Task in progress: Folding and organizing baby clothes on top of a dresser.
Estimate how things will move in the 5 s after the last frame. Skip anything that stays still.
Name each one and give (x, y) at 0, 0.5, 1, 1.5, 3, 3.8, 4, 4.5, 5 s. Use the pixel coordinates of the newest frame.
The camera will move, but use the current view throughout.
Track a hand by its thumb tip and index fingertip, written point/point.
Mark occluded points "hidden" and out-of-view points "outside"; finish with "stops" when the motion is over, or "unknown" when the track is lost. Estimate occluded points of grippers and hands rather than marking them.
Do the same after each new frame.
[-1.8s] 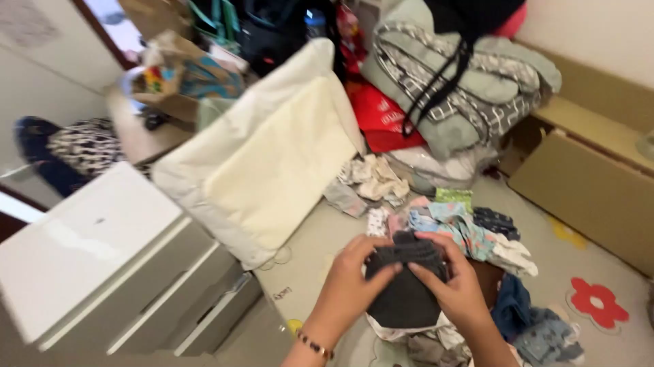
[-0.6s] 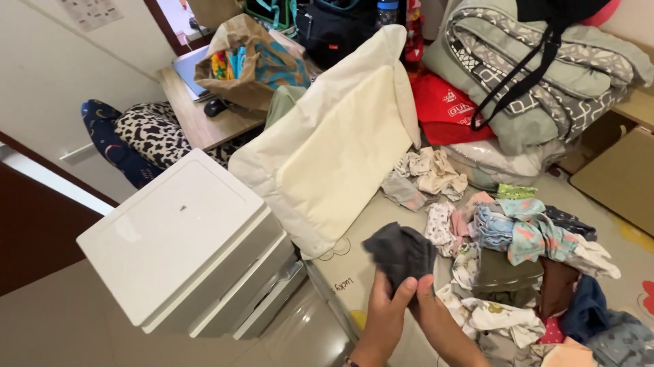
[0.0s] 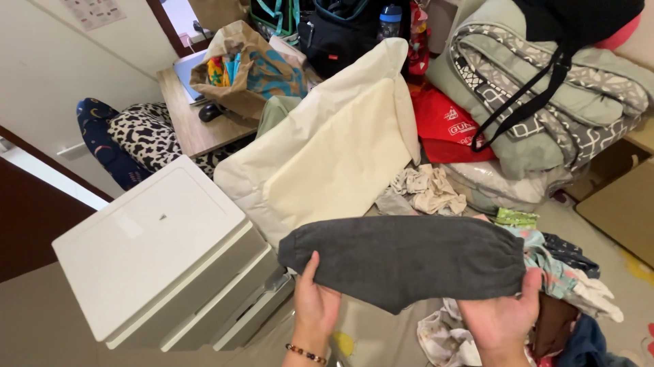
dark gray baby pants: (401, 260) (434, 260) (395, 245) (195, 234) (30, 237) stops
tiny white ring-shaped piece: (162, 217) (162, 217) (162, 217) (162, 217) hidden (70, 155) (68, 153) (57, 156) (57, 161)
left hand: (314, 254)/(319, 238) (328, 243)/(325, 227) (301, 245)/(296, 228) (165, 263)/(164, 253) (174, 213)/(175, 211) (34, 157)/(28, 150) (35, 159)/(25, 149) (32, 168)/(22, 149) (36, 161)/(35, 154)
right hand: (545, 265)/(493, 222) (557, 256)/(517, 222) (538, 223)/(499, 198) (328, 187)/(300, 179) (219, 185)/(216, 183) (124, 166)/(124, 159) (125, 165)/(120, 157) (113, 173)/(110, 159) (112, 175)/(111, 163)

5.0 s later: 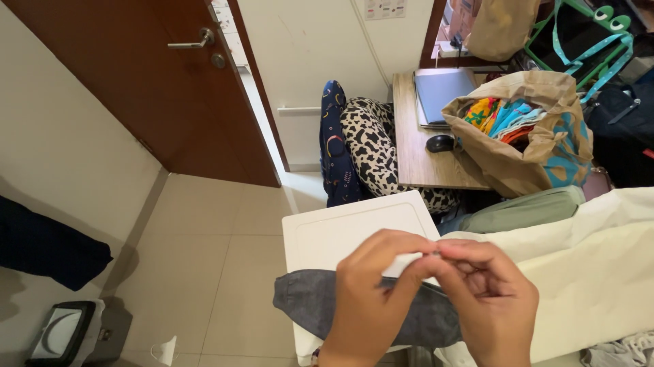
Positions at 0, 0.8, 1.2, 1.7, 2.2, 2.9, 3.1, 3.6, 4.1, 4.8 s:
dark gray baby pants: (347, 308) (347, 308) (347, 308) (347, 308) (347, 308) (347, 308) (347, 308) (347, 308) (347, 308) (424, 296)
tiny white ring-shaped piece: (433, 253) (427, 258) (334, 256) outside outside outside outside outside hidden hidden
left hand: (426, 252)/(432, 246) (411, 248)/(380, 219) (317, 266)/(279, 243) outside outside outside outside outside (297, 269)/(291, 261) (379, 274)/(365, 265)
right hand: (442, 266)/(448, 251) (440, 256)/(432, 252) (359, 252)/(352, 246) outside outside outside outside (127, 321)/(127, 312) (405, 266)/(401, 257) (493, 300)/(512, 304)

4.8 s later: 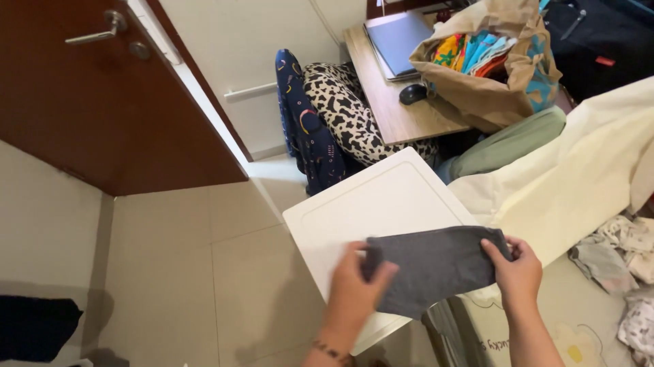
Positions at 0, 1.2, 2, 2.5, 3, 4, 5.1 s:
dark gray baby pants: (434, 267) (392, 227) (464, 262) (528, 293) stops
left hand: (382, 257)/(364, 251) (361, 237)/(349, 233) unknown
right hand: (484, 243)/(500, 241) (367, 271)/(376, 235) unknown

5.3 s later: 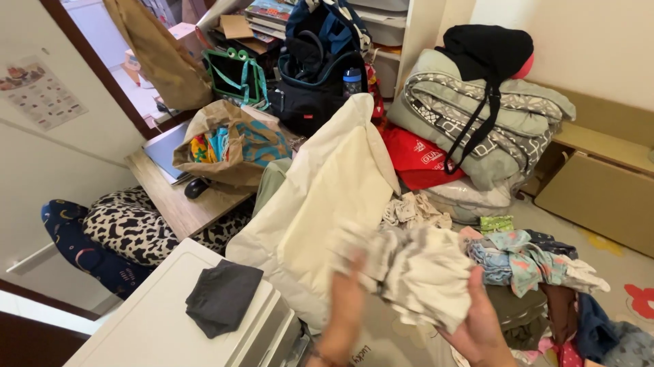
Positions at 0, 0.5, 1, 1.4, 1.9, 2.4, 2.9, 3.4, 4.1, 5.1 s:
cream baby shirt with bear print and striped back: (411, 270) (363, 263) (358, 253) (383, 254) (393, 269) (394, 202) (387, 184) (359, 226) (294, 322) outside
left hand: (362, 259)/(373, 247) (244, 203)/(276, 187) (343, 221)/(357, 207) (386, 251)/(360, 193) (330, 162)/(315, 143) (355, 97)/(363, 33) (342, 39)/outside (315, 99)/(316, 37) (280, 217)/(274, 179) (203, 342)/(243, 331)
right hand: (479, 268)/(436, 256) (480, 291)/(453, 276) (359, 298)/(383, 236) (397, 241)/(389, 230) (417, 173)/(403, 163) (425, 78)/(393, 92) (428, 32)/(390, 47) (395, 95)/(365, 99) (312, 245)/(298, 216) (231, 364)/(198, 360)

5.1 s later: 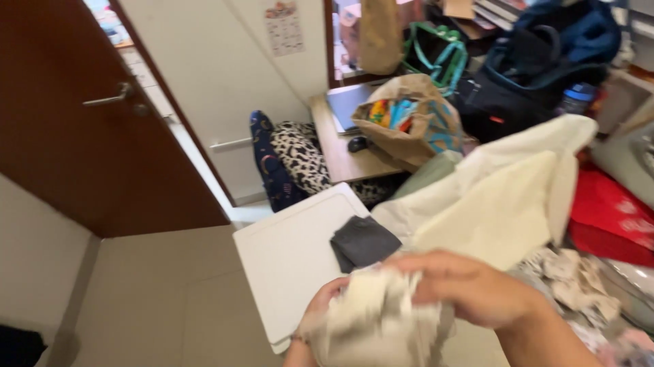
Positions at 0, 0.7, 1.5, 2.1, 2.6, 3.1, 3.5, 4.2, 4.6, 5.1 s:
cream baby shirt with bear print and striped back: (376, 318) (248, 261) (280, 282) (286, 251) (301, 249) (308, 250) (293, 251) (304, 264) (249, 230) (276, 231)
left hand: (339, 269)/(368, 280) (247, 264)/(230, 239) (221, 248)/(223, 240) (216, 253)/(219, 245) (253, 269)/(249, 251) (263, 267)/(251, 262) (260, 255)/(256, 244) (302, 286)/(302, 280) (254, 252)/(239, 240) (296, 279)/(287, 251)
right hand: (417, 299)/(384, 280) (327, 292)/(305, 297) (391, 342)/(405, 330) (391, 262)/(390, 262) (379, 265)/(389, 264) (384, 262)/(387, 262) (365, 276)/(361, 272) (341, 268)/(347, 259) (273, 288)/(261, 267) (302, 303)/(303, 269)

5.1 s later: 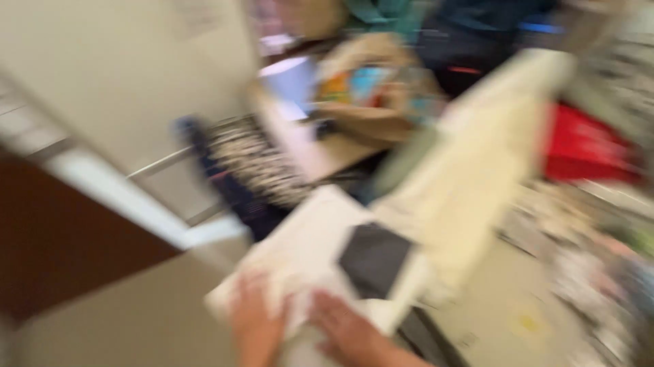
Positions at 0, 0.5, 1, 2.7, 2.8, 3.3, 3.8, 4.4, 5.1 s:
cream baby shirt with bear print and striped back: (281, 291) hidden hidden (287, 308) stops
left hand: (310, 320)/(289, 292) (518, 339)/(519, 308) (550, 325)/(544, 296) outside outside (521, 332)/(498, 312) (547, 303)/(542, 299) (641, 317)/outside (540, 306)/(530, 315)
right hand: (326, 344)/(315, 305) (579, 361)/(594, 351) (629, 363)/outside outside outside outside outside outside outside

